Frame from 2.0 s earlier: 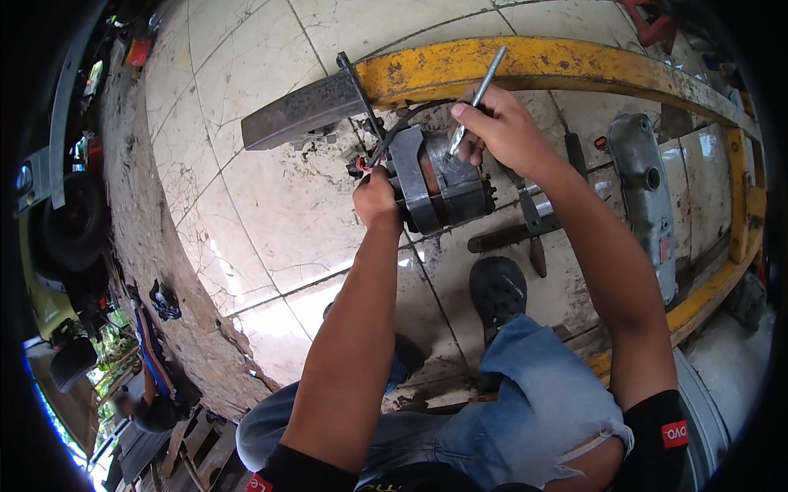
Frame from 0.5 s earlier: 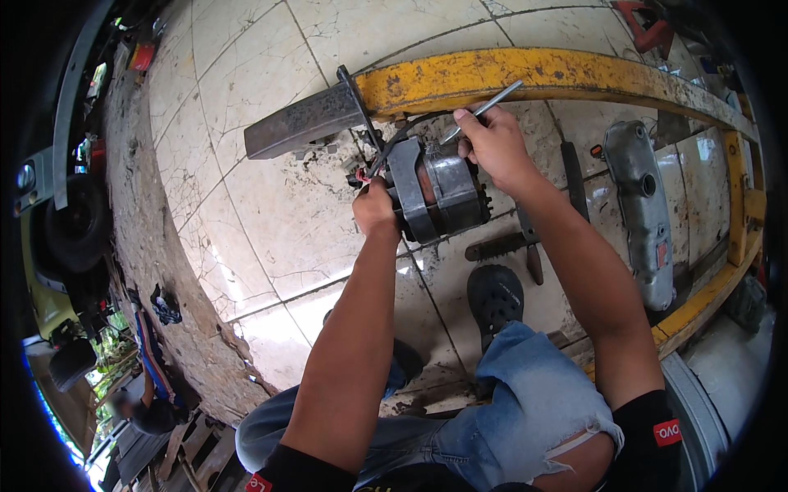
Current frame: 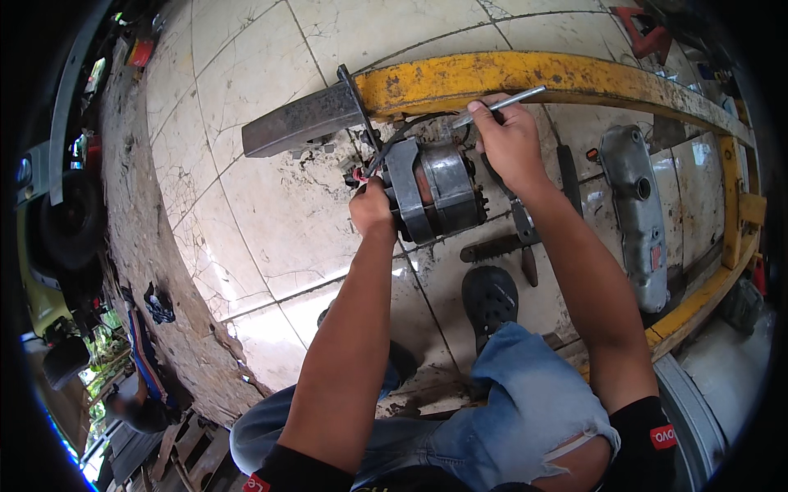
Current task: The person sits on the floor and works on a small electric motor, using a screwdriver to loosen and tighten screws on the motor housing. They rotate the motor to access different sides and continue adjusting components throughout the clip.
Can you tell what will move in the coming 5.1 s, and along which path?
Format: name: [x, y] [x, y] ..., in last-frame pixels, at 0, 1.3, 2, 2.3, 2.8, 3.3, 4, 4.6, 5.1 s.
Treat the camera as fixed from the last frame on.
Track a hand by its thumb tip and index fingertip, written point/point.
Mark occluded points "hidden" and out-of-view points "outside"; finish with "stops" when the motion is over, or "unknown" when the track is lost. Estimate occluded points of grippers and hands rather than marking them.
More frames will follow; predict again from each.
small brush with silver metal handle: [499, 106] [484, 123] [503, 170] [503, 171] [527, 141] [510, 163] [523, 194] [508, 209] [508, 209]
folded brown sandpaper: [529, 267] [529, 267] [529, 267] [529, 267] [529, 267] [529, 267] [529, 267] [537, 270] [459, 161]
right hand: [471, 110]/[472, 111] [457, 127]/[459, 134] [477, 172]/[479, 174] [481, 172]/[482, 176] [503, 144]/[505, 151] [493, 164]/[494, 170] [513, 207]/[526, 217] [531, 271]/[537, 258] [472, 164]/[478, 160]

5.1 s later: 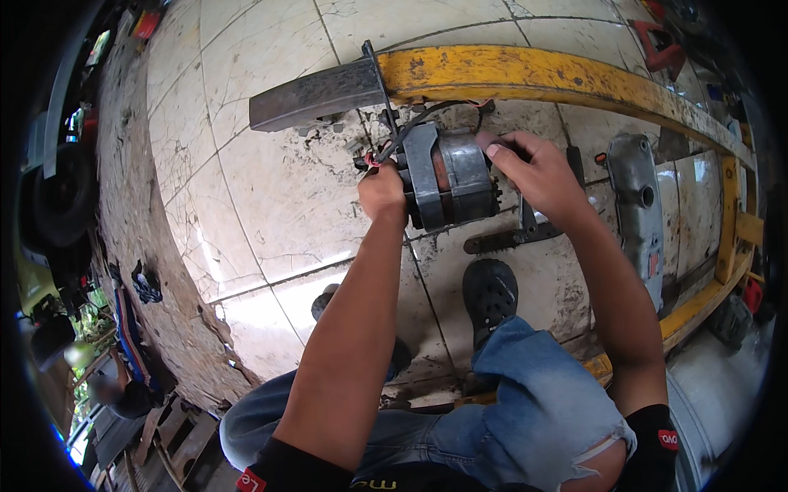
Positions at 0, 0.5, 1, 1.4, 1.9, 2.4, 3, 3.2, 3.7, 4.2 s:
folded brown sandpaper: [495, 148] [458, 166] [438, 169] [436, 178] [441, 171] [446, 166] [472, 167] [465, 169] [462, 184] [469, 199]
right hand: [492, 154]/[496, 152] [457, 140]/[468, 138] [459, 137]/[475, 146] [457, 147]/[477, 153] [454, 139]/[472, 148] [458, 140]/[477, 152] [468, 132]/[480, 139] [455, 137]/[476, 144] [457, 147]/[478, 157] [464, 166]/[480, 175]

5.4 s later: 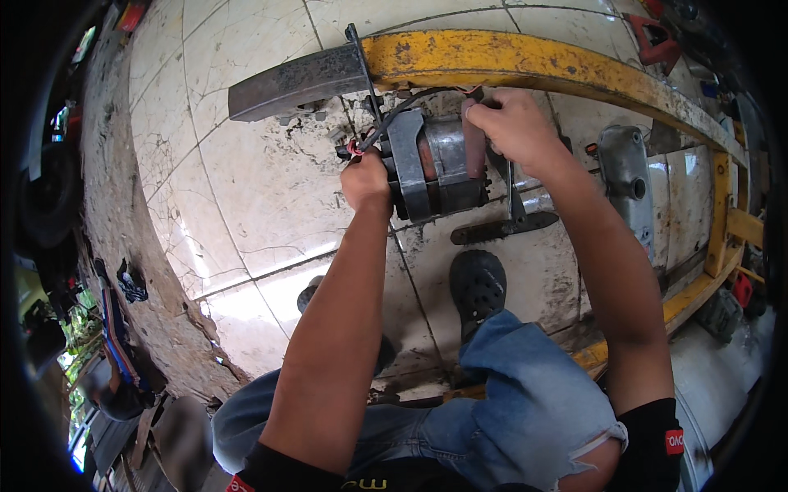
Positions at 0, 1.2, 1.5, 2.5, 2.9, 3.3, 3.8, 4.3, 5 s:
folded brown sandpaper: [474, 141] [444, 144] [447, 135] [449, 149] [450, 165] [480, 200] [473, 177] [475, 184] [484, 188]
grey electric motor with bracket and wires: [433, 166] [431, 167] [434, 165] [432, 167] [430, 168] [422, 169] [418, 168] [428, 165] [434, 164]
right hand: [466, 107]/[476, 125] [436, 121]/[447, 130] [435, 117]/[444, 123] [439, 124]/[450, 133] [442, 133]/[456, 136] [452, 162]/[468, 169] [459, 159]/[456, 150] [446, 152]/[461, 158] [453, 152]/[462, 164]

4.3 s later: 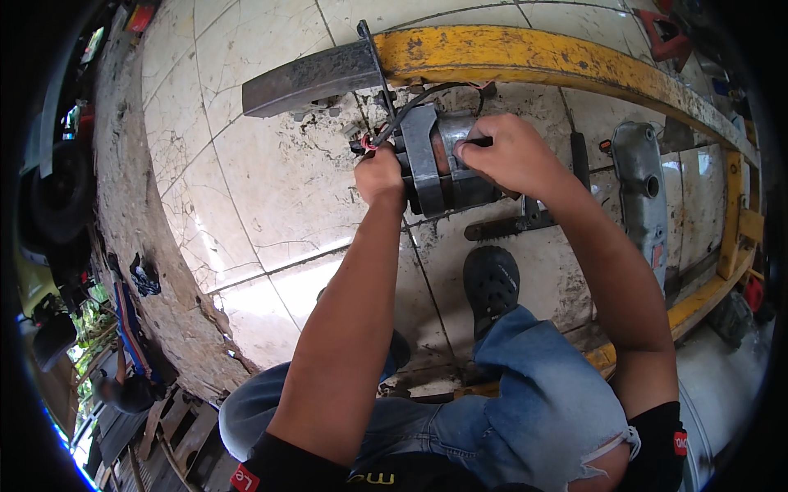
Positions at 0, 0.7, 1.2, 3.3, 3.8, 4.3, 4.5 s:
folded brown sandpaper: [492, 180] [501, 184] [502, 180] [485, 162] [487, 148] [489, 141] [487, 135]
right hand: [464, 147]/[479, 153] [471, 147]/[480, 159] [474, 158]/[485, 164] [471, 156]/[478, 149] [479, 146]/[485, 137] [483, 138]/[489, 129] [483, 137]/[491, 127]

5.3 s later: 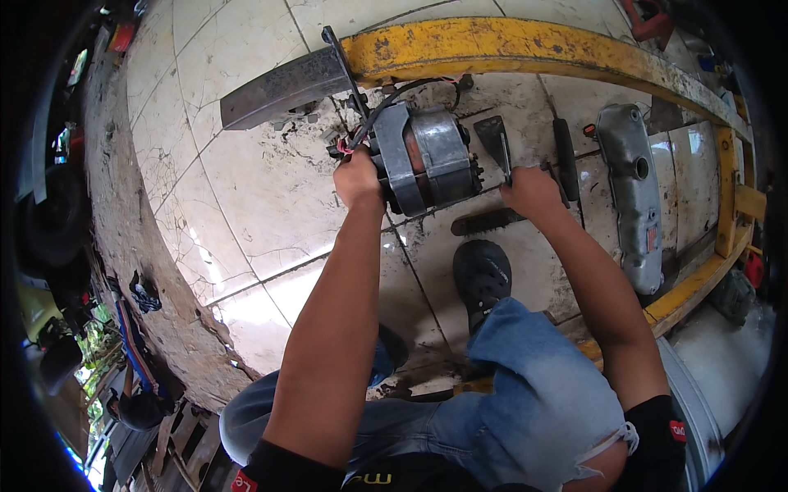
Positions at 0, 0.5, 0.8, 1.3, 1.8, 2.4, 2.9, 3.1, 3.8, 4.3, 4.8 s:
small brush with silver metal handle: [506, 160] [518, 103] [449, 103] [437, 83] [453, 56] [477, 77] [413, 112] [427, 74] [391, 98] [381, 101] [416, 50]
right hand: [501, 188]/[518, 186] [496, 133]/[488, 127] [439, 139]/[438, 136] [430, 120]/[431, 116] [428, 79]/[434, 79] [447, 100]/[453, 105] [414, 144]/[418, 140] [418, 116]/[422, 115] [398, 133]/[407, 126] [398, 129]/[409, 114] [415, 81]/[423, 74]

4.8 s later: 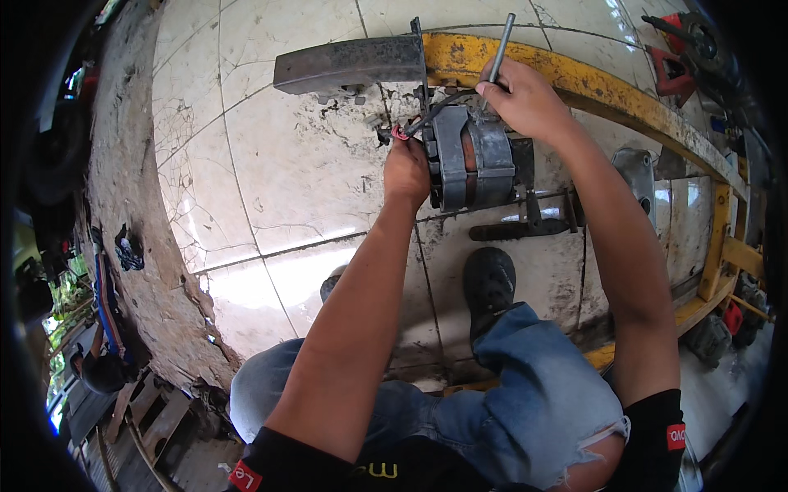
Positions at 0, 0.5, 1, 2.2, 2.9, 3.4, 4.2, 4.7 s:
small brush with silver metal handle: [496, 64] [479, 97] [504, 74] [507, 109] [524, 119] [545, 101] [509, 118] [570, 122]
grey electric motor with bracket and wires: [470, 157] [460, 160] [465, 159] [454, 161] [456, 160] [456, 161] [476, 155] [476, 156]
right hand: [478, 90]/[485, 85] [462, 114]/[467, 114] [483, 88]/[488, 90] [491, 122]/[493, 126] [499, 136]/[497, 138] [517, 118]/[515, 116] [489, 141]/[493, 140] [549, 123]/[550, 127]

